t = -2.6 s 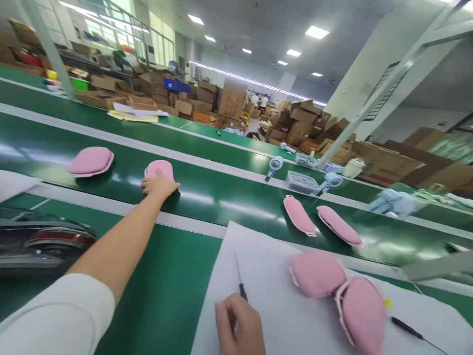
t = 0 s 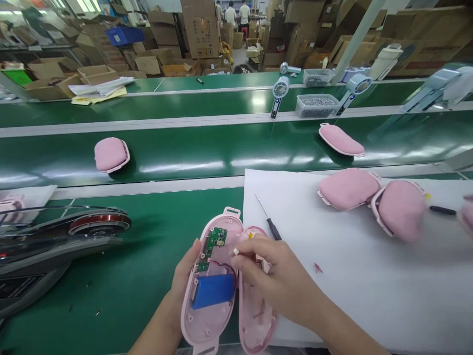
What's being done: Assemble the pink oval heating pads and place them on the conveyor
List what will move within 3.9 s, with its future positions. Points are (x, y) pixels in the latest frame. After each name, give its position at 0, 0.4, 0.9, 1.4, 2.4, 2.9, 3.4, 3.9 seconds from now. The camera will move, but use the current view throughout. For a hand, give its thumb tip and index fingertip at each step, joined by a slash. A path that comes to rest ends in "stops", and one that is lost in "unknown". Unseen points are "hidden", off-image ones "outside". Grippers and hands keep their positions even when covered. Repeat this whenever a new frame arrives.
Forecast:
pink oval heating pad: (229, 284) (229, 285) (226, 287) (230, 289) (233, 290) (229, 287) (230, 292) (233, 296)
left hand: (205, 236)/(241, 242) (206, 245)/(240, 246) (208, 250)/(231, 237) (217, 262)/(234, 234) (213, 247)/(238, 243) (215, 254)/(239, 235) (213, 254)/(236, 255) (215, 268)/(237, 239)
right hand: (236, 256)/(232, 272) (245, 243)/(232, 246) (236, 251)/(236, 269) (234, 252)/(238, 269) (248, 245)/(235, 248) (246, 245)/(234, 245) (238, 248)/(234, 244) (239, 269)/(247, 282)

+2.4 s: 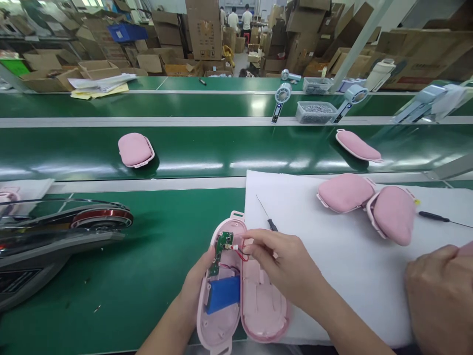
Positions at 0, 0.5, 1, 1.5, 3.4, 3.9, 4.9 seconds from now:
pink oval heating pad: (238, 286) (234, 283) (235, 288) (238, 292) (229, 282) (226, 279) (229, 276)
small black-handled screwdriver: (269, 219) (269, 219) (269, 219) (269, 219) (269, 284) (253, 272) (275, 239)
left hand: (218, 244)/(242, 241) (221, 251)/(243, 233) (218, 251)/(241, 252) (222, 263)/(241, 237) (207, 231)/(242, 240) stops
right hand: (252, 243)/(240, 245) (251, 243)/(239, 243) (242, 245)/(238, 242) (243, 266)/(252, 278) (271, 289)/(267, 280) (250, 273)/(245, 269) unknown

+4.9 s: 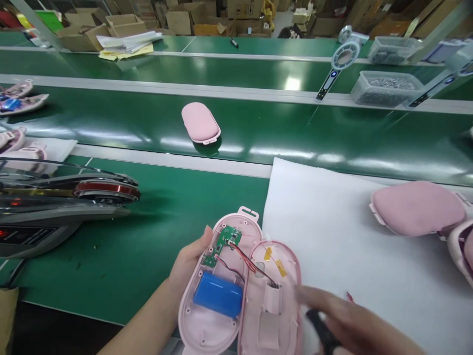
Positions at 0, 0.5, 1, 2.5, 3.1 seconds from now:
pink oval heating pad: (238, 288) (238, 287) (228, 308) (223, 319) (216, 338)
small black-handled screwdriver: (302, 249) (310, 237) stops
left hand: (220, 228)/(260, 245) (211, 236)/(254, 250) (221, 284)/(224, 239) (200, 292)/(200, 236) outside/(219, 253)

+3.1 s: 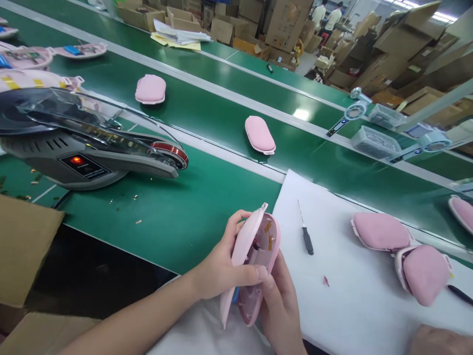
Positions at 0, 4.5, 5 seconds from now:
pink oval heating pad: (250, 264) (298, 291) (280, 243)
left hand: (265, 272)/(254, 216) (309, 255)/(313, 218) (257, 280)/(277, 218)
right hand: (266, 269)/(265, 234) (323, 251)/(283, 280) (362, 216)/(316, 208)

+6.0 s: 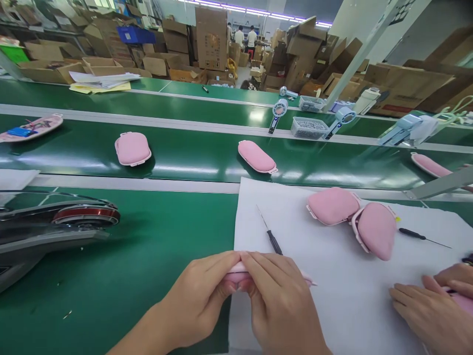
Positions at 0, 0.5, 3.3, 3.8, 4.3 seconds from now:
pink oval heating pad: (244, 275) (236, 282) (235, 335) (253, 295) (254, 284)
left hand: (236, 279)/(250, 286) (231, 294)/(234, 256) (227, 264)/(251, 251) (256, 328)/(267, 260) (243, 287)/(253, 277)
right hand: (259, 274)/(238, 267) (243, 283)/(241, 261) unknown

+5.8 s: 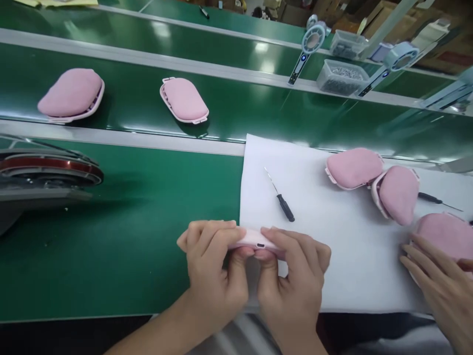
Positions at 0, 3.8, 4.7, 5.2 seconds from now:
pink oval heating pad: (253, 243) (303, 96) stops
pink oval heating pad: (185, 101) (185, 101) (131, 201) (229, 320)
left hand: (234, 242)/(246, 240) (248, 170)/(248, 168) (45, 177)/(186, 154) (199, 255)/(233, 206)
right hand: (270, 246)/(262, 237) (238, 261)/(239, 243) (147, 232)/(186, 147) (267, 288)/(257, 258)

